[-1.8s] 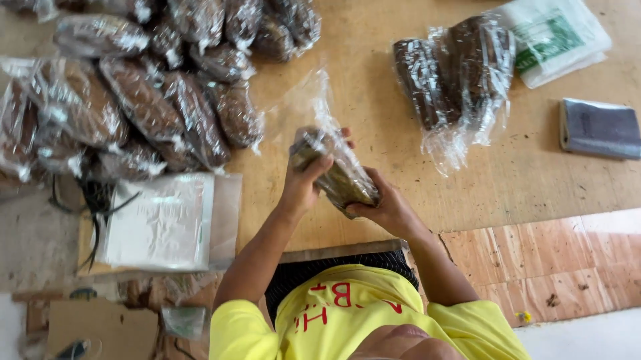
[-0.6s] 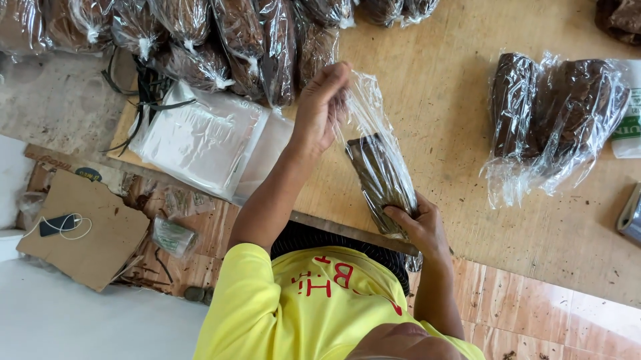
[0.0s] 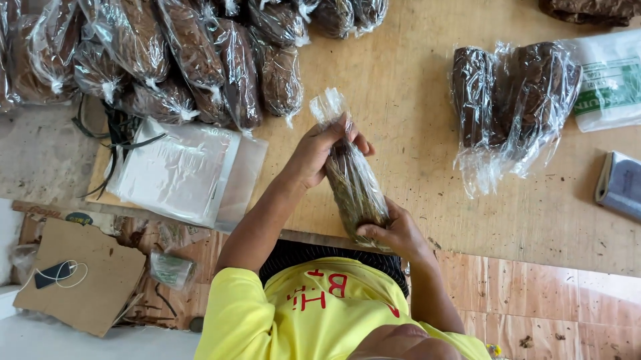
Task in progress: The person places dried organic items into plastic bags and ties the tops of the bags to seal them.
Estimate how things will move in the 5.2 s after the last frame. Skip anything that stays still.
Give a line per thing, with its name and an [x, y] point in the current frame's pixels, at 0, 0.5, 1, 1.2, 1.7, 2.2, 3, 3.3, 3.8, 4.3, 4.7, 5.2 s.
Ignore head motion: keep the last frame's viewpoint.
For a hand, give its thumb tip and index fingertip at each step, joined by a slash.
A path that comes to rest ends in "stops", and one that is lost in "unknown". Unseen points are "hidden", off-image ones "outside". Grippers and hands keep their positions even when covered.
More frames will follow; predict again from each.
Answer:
dried leaf bundle in clear plastic bag: [356, 190] [346, 211] [356, 228] [364, 222] [361, 225] [347, 254] [343, 270] [342, 269] [331, 268] [325, 272] [302, 279] [293, 238]
left hand: [346, 113]/[356, 143] [344, 141]/[356, 167] [374, 172]/[383, 188] [349, 146]/[363, 148] [390, 207]/[397, 206] [381, 235]/[379, 253] [397, 258]/[386, 272] [396, 260]/[386, 277] [386, 243]/[374, 260] [396, 256]/[373, 268] [374, 296]/[351, 295] [382, 279]/[350, 269]
right hand: [357, 239]/[363, 205] [339, 260]/[339, 212] [338, 248]/[336, 230] [346, 246]/[345, 224] [343, 240]/[343, 214] [403, 273]/[376, 195] [389, 217]/[385, 217] [395, 220]/[394, 219] [457, 203]/[453, 201] [366, 206]/[362, 202] [378, 270]/[389, 274] [418, 277]/[416, 269]

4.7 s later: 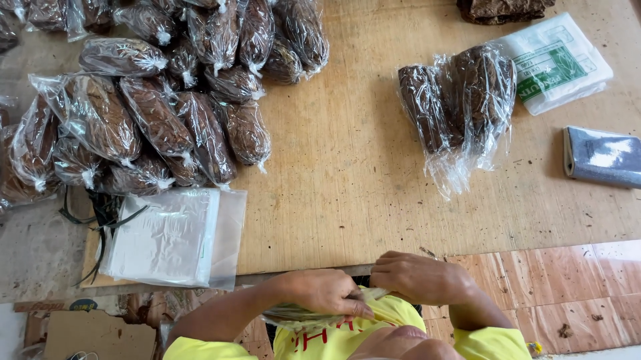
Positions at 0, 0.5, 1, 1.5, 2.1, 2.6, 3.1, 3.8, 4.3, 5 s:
dried leaf bundle in clear plastic bag: [301, 316] [281, 276] [280, 230] [318, 196] [426, 282] [375, 185] [353, 272] [356, 247] [344, 245] [341, 246]
left hand: [372, 316]/[354, 321] [375, 298]/[345, 295] [359, 246]/[369, 238] [348, 229]/[342, 231] [356, 218]/[356, 221] [366, 209]/[359, 204] [367, 214]/[367, 210] [361, 201]/[361, 199] [352, 191]/[355, 187] [366, 197]/[367, 185]
right hand: [373, 290]/[385, 291] [402, 288]/[403, 281] [404, 253]/[396, 263] [386, 238]/[383, 233] [365, 222]/[362, 222] [366, 218]/[365, 214] [376, 200]/[374, 205] [365, 198]/[368, 194] [360, 197]/[364, 195] [378, 188]/[375, 192]

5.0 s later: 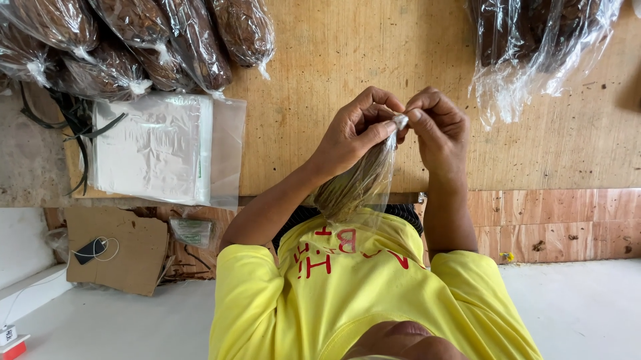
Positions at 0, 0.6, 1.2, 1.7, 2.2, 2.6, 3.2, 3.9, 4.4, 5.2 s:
dried leaf bundle in clear plastic bag: [359, 180] [363, 182] [362, 152] [369, 136] [363, 76] [377, 69] [376, 73] [398, 86] [417, 132] [400, 189]
left hand: [399, 124]/[403, 109] [406, 124]/[418, 106] [369, 83]/[373, 71] [370, 106]/[348, 35] [326, 51]/[313, 35] [374, 81]/[365, 63] [374, 77]/[365, 64] [410, 116]/[404, 106] [348, 142]/[347, 93] [287, 211]/[308, 156]
right hand: [411, 111]/[406, 115] [426, 103]/[422, 104] [375, 153]/[394, 85] [370, 146]/[386, 90] [423, 124]/[439, 89] [432, 106]/[458, 75] [415, 118]/[456, 64] [427, 109]/[472, 74] [443, 148]/[508, 113] [429, 192]/[492, 154]

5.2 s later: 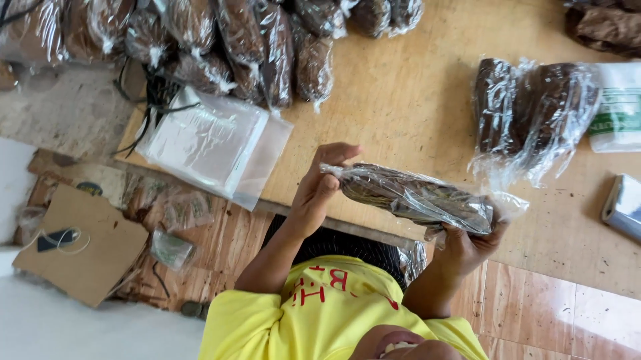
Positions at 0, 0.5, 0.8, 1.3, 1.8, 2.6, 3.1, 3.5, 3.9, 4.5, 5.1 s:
dried leaf bundle in clear plastic bag: [416, 198] [423, 188] [406, 166] [396, 183] [377, 177] hidden hidden hidden hidden hidden hidden
dried leaf bundle in clear plastic bag: [495, 106] [495, 106] [495, 106] [495, 106] [495, 106] [495, 106] [495, 106] [495, 106] [495, 91] [460, 112] [426, 150]
left hand: [333, 178]/[356, 148] [371, 191]/[367, 137] [367, 172]/[367, 146] [366, 182]/[370, 156] [349, 191]/[352, 172] [315, 63]/[315, 53] [446, 140]/[451, 136] [502, 121]/[512, 120] [482, 119]/[511, 122] [469, 82]/[479, 66] [480, 75]/[488, 83]
right hand: [434, 216]/[488, 198] [442, 208]/[482, 187] [449, 190]/[479, 169] [458, 175]/[453, 169] [434, 179]/[431, 178] [428, 177]/[424, 174] [427, 175]/[426, 171] [431, 173]/[432, 168] [430, 172]/[430, 168] [433, 164]/[516, 140] [395, 171]/[433, 149]

